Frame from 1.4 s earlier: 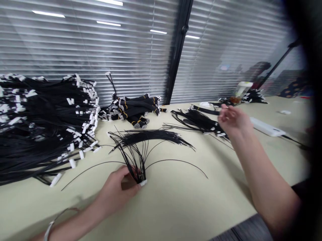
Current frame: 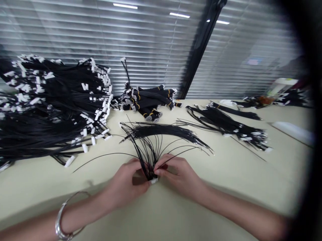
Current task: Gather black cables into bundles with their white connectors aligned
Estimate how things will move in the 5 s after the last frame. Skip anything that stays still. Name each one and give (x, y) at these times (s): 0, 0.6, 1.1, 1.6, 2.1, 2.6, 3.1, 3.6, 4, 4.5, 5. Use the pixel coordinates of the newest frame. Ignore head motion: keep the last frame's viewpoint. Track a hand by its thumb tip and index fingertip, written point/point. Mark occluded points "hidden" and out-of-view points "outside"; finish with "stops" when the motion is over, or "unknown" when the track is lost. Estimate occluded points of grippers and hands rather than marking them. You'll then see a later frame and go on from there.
fanned black cable bundle with white connector: (148, 165) (148, 164) (147, 164) (149, 165) (136, 155) (128, 150) (126, 151) (145, 166) stops
single thin black wire: (180, 153) (215, 172) (169, 207) hidden hidden hidden hidden hidden hidden hidden hidden
single thin black wire: hidden hidden hidden hidden hidden hidden (204, 131) (170, 134) (171, 133) (179, 126) (166, 135)
left hand: (149, 180)/(155, 173) (149, 181)/(154, 175) (150, 180)/(154, 175) (151, 184)/(157, 172) (147, 164)/(142, 158) (139, 159)/(133, 154) (139, 161)/(133, 155) (152, 184)/(150, 171) (152, 184)/(150, 174) stops
right hand: (156, 171)/(155, 172) (156, 171)/(155, 173) (155, 172)/(155, 174) (157, 154)/(152, 144) (134, 134)/(131, 122) (178, 130)/(176, 131) (200, 118)/(195, 119) (163, 153)/(165, 156) (161, 155)/(163, 154) (162, 155)/(164, 152) (158, 162)/(160, 153)

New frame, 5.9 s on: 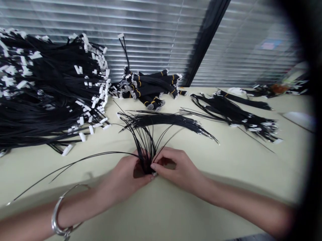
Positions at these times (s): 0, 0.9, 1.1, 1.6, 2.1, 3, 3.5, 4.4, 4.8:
single thin black wire: (167, 142) (152, 138) (153, 139) (152, 140) (152, 139) (69, 177) hidden hidden hidden
left hand: (153, 173)/(154, 167) (153, 175)/(153, 165) (154, 175)/(153, 166) (154, 175)/(154, 167) (153, 174)/(152, 166) (153, 175)/(153, 168) (152, 175)/(152, 169) (157, 175)/(153, 159) (157, 174)/(152, 158)
right hand: (154, 165)/(155, 168) (155, 164)/(158, 169) (155, 165)/(158, 170) (153, 165)/(156, 170) (155, 162)/(157, 168) (157, 165)/(156, 170) (152, 168)/(154, 170) (179, 130)/(180, 131) (202, 125)/(197, 126)

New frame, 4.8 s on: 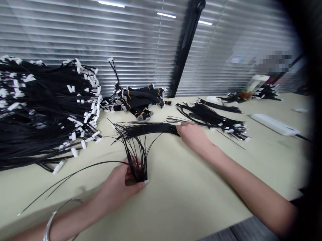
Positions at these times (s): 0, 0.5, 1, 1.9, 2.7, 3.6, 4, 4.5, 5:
single thin black wire: hidden hidden hidden (155, 140) (145, 149) (144, 151) stops
left hand: (147, 180)/(143, 166) (148, 181)/(143, 166) (147, 180)/(143, 167) (147, 181)/(143, 169) (145, 183)/(143, 171) (146, 182)/(143, 172) (146, 181)/(143, 173) (145, 182)/(144, 171) (146, 182)/(143, 170)
right hand: (185, 132)/(181, 133) (183, 132)/(181, 133) (182, 134)/(182, 133) (164, 157)/(163, 155) (145, 175)/(147, 176) (149, 173)/(146, 180) (149, 177)/(143, 183) (148, 175)/(145, 176) (148, 175)/(145, 175)

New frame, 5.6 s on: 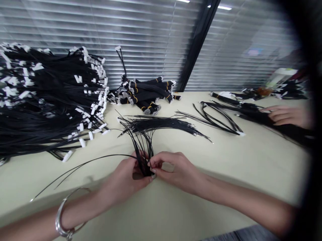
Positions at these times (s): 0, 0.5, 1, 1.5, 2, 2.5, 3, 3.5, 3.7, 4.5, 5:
single thin black wire: (150, 147) (213, 116) (152, 155) (151, 156) (150, 158) (151, 152) hidden hidden hidden hidden hidden
single thin black wire: hidden hidden hidden hidden hidden hidden hidden hidden (200, 111) (162, 138) (159, 139)
right hand: (155, 169)/(152, 169) (200, 124)/(209, 119) (155, 170)/(153, 168) (156, 169)/(153, 168) (156, 170)/(152, 168) (156, 173)/(153, 171) (165, 142)/(163, 135) (199, 127)/(200, 129) (202, 122)/(198, 122) (160, 148)/(162, 149) (154, 166)/(154, 166)

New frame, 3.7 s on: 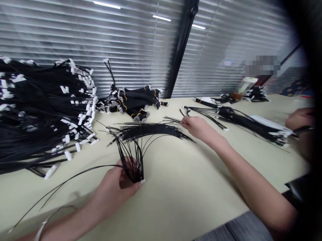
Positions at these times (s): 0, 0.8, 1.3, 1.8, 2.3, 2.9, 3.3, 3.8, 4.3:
fanned black cable bundle with white connector: (133, 166) (136, 169) (134, 169) (134, 169) (134, 169) (134, 169) (132, 165) (116, 158) (84, 160)
single thin black wire: (184, 116) (149, 145) (146, 146) (143, 148) (147, 148) (145, 149) hidden hidden hidden
left hand: (142, 180)/(138, 169) (142, 185)/(140, 173) (142, 184)/(139, 172) (142, 184)/(140, 172) (141, 183)/(139, 172) (141, 185)/(139, 174) (138, 179)/(137, 170) (129, 179)/(127, 167) (94, 171)/(99, 156)
right hand: (186, 126)/(184, 127) (147, 155)/(149, 155) (142, 173)/(142, 173) (144, 171)/(138, 170) (143, 175)/(144, 170) (142, 178)/(143, 173) (143, 168)/(144, 164) (96, 178)/(95, 174) (75, 134)/(75, 145)

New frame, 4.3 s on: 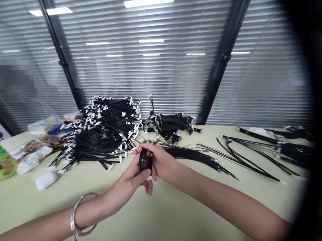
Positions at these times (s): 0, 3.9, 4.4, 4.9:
long black cable harness with white connectors: hidden hidden (101, 123) (107, 108)
left hand: (152, 168)/(153, 161) (122, 155)/(127, 150) (104, 122)/(103, 120) (103, 100)/(104, 99)

